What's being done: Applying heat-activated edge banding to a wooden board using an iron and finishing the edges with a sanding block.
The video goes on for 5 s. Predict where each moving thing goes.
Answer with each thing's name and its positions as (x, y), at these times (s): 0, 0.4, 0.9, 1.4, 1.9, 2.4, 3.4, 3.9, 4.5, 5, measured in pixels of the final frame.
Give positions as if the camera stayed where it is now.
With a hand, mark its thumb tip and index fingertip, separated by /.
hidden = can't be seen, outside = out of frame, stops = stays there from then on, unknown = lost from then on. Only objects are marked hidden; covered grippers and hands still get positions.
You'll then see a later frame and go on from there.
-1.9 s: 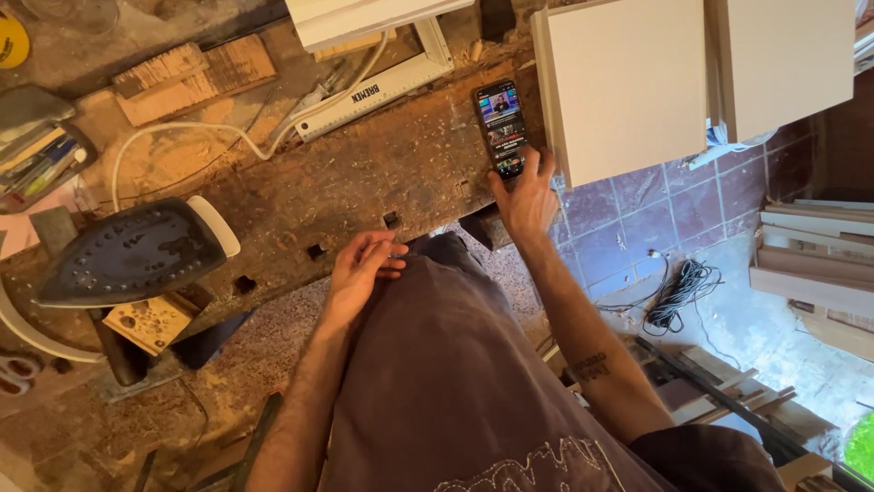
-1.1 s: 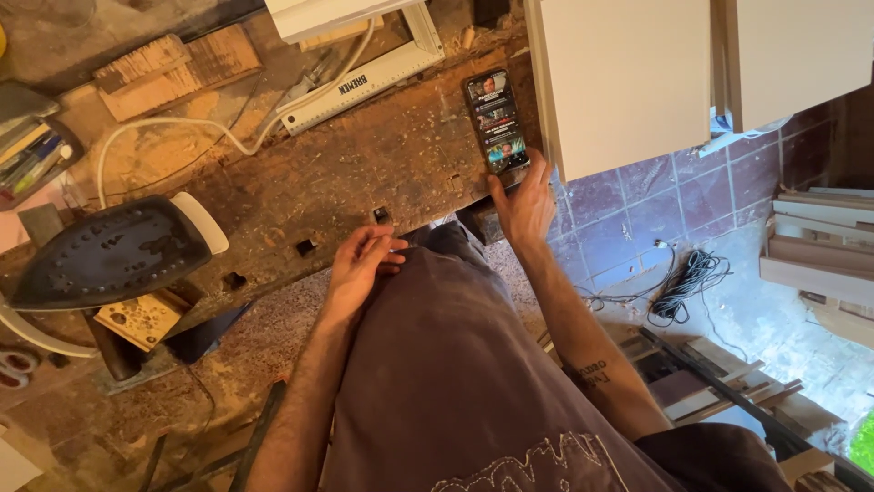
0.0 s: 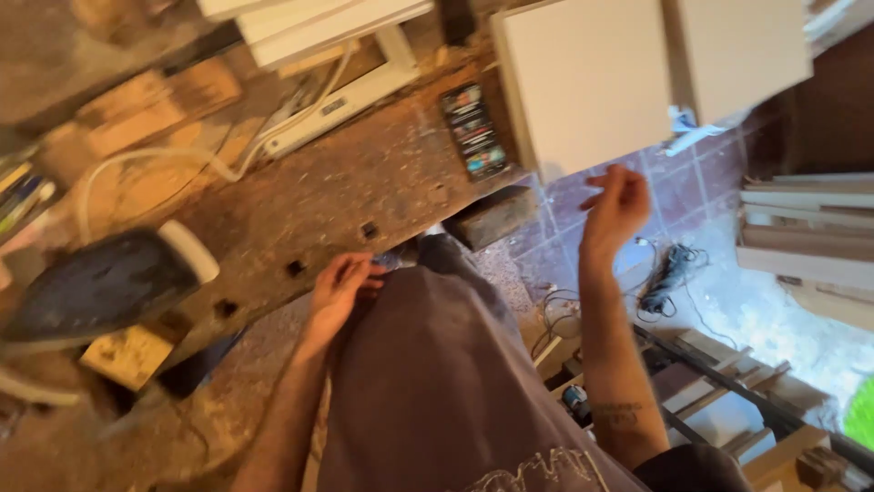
white wooden board: (744, 49) (744, 49) (758, 22) (838, 16) (369, 271) (302, 289) (305, 271) (311, 255) (311, 270) (296, 281)
left hand: (366, 261)/(369, 258) (385, 253)/(389, 247) (423, 262)/(423, 258) (426, 275)/(414, 257) (363, 326)/(369, 312) (286, 300)/(276, 309) (407, 318)/(397, 285) (457, 310)/(455, 284) (123, 435)/(112, 424) (89, 393)/(84, 403)
right hand: (619, 165)/(609, 174) (744, 105)/(711, 134) (755, 82)/(729, 91) outside/(860, 84) (487, 246)/(468, 260) (422, 239)/(412, 264) (376, 266)/(373, 243) (383, 244)/(386, 227) (358, 295)/(357, 251) (338, 292)/(351, 249)

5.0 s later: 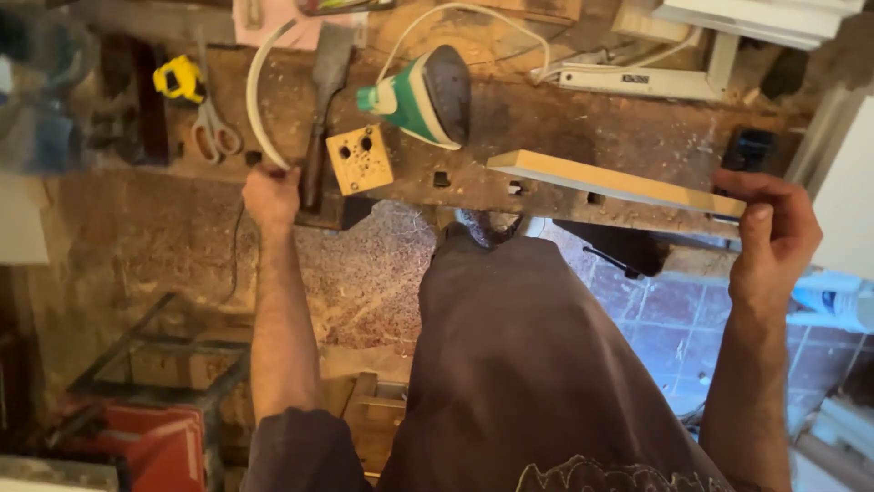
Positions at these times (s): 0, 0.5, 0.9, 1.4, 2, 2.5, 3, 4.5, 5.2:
white edge banding strip: (254, 90) (245, 95) (229, 104) (408, 162) (788, 283) (665, 199) (633, 183) stops
left hand: (298, 169)/(285, 174) (259, 174)/(258, 175) (247, 184)/(246, 183) unknown
right hand: (759, 206)/(744, 184) (813, 217)/(789, 194) (854, 210)/(819, 179) outside outside/(854, 293) (771, 224)/(770, 244) (748, 199)/(762, 241) (622, 180)/(617, 173) (619, 180)/(613, 171)

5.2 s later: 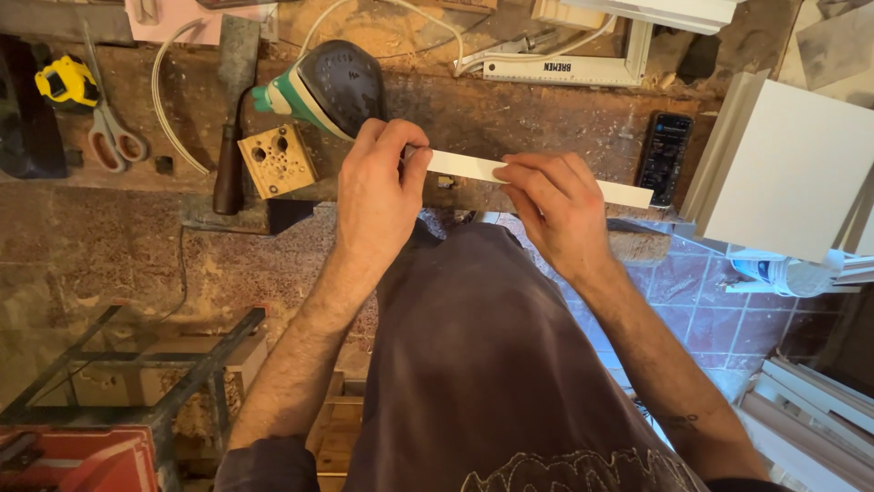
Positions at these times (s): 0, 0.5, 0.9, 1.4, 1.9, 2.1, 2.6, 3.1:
white edge banding strip: (526, 176) (533, 175) (539, 181) (539, 187) stops
green and white clothes iron: (328, 90) (328, 90) (338, 97) (328, 142) (357, 163) (390, 172) (452, 186) (447, 184)
left hand: (425, 150)/(421, 146) (280, 131)/(228, 71) (324, 124)/(306, 73) (405, 178)/(386, 115) (456, 207)/(439, 154) (489, 213)/(471, 162) (563, 228)/(558, 182) (555, 233)/(556, 186)
right hand: (505, 179)/(497, 171) (504, 177)/(501, 171) (508, 180)/(504, 176) (519, 187)/(515, 181) (674, 222)/(673, 208) (728, 230)/(727, 221) (647, 208)/(675, 194) (653, 208)/(685, 195)

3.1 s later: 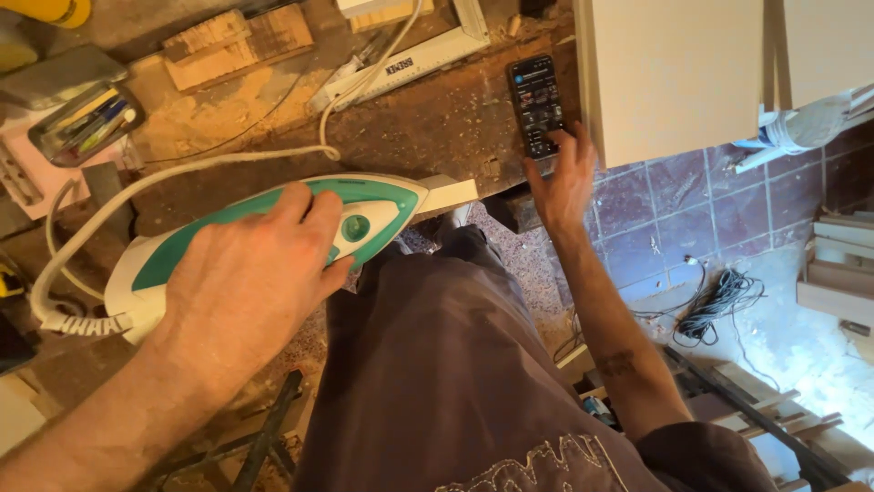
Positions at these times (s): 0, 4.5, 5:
green and white clothes iron: (266, 249) (349, 219) (285, 241)
left hand: (347, 268)/(307, 232) (403, 222)/(432, 186) (351, 237)/(368, 190)

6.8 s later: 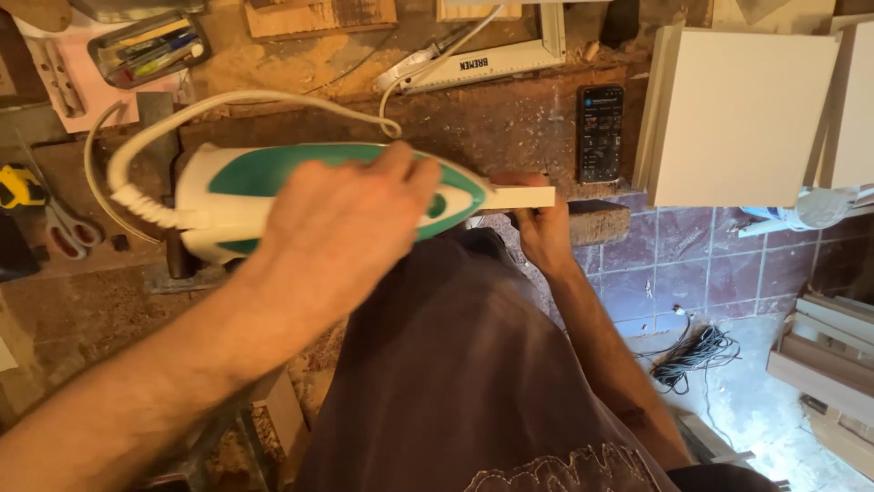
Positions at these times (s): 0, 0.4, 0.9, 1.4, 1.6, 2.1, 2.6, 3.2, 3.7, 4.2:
green and white clothes iron: (325, 200) (267, 203) (268, 212) (278, 205) (309, 207) (479, 185) (331, 206) (226, 214) (238, 208) (397, 199)
left hand: (401, 218)/(418, 177) (353, 231)/(344, 175) (346, 221)/(339, 188) (355, 218)/(346, 185) (384, 223)/(393, 173) (555, 191)/(571, 180) (389, 218)/(420, 194) (314, 244)/(284, 195) (325, 244)/(298, 192) (447, 209)/(479, 174)

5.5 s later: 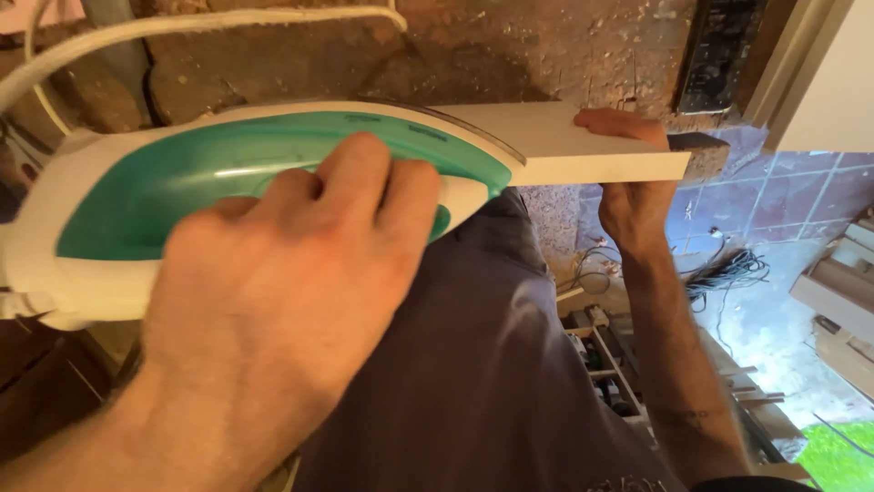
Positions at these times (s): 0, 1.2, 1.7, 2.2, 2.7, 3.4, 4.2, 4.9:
white wooden board: (478, 144) (477, 164) (478, 154) (485, 148) (487, 155) (516, 136) (484, 142) (488, 137)
white edge banding strip: (539, 171) (539, 171) (539, 171) (539, 171) (539, 171) (511, 141) (499, 169) (499, 169)
green and white clothes iron: (253, 205) (439, 188) (191, 208) (184, 45) (206, 56) stops
wooden block with holes: (192, 170) (192, 170) (192, 170) (192, 170) (192, 170) (176, 184) (582, 195) (678, 164)
left hand: (308, 206)/(362, 231) (577, 251)/(604, 184) (313, 267)/(241, 183) (132, 115)/(53, 53) (161, 104)/(122, 57) (216, 216)/(118, 159) (578, 251)/(665, 122) (620, 158)/(675, 69)
right hand: (609, 166)/(601, 128) (599, 156)/(589, 144) (582, 160)/(571, 140) (557, 165)/(560, 140) (550, 171)/(555, 144) (581, 142)/(594, 113) (589, 130)/(608, 108) (579, 130)/(598, 89)

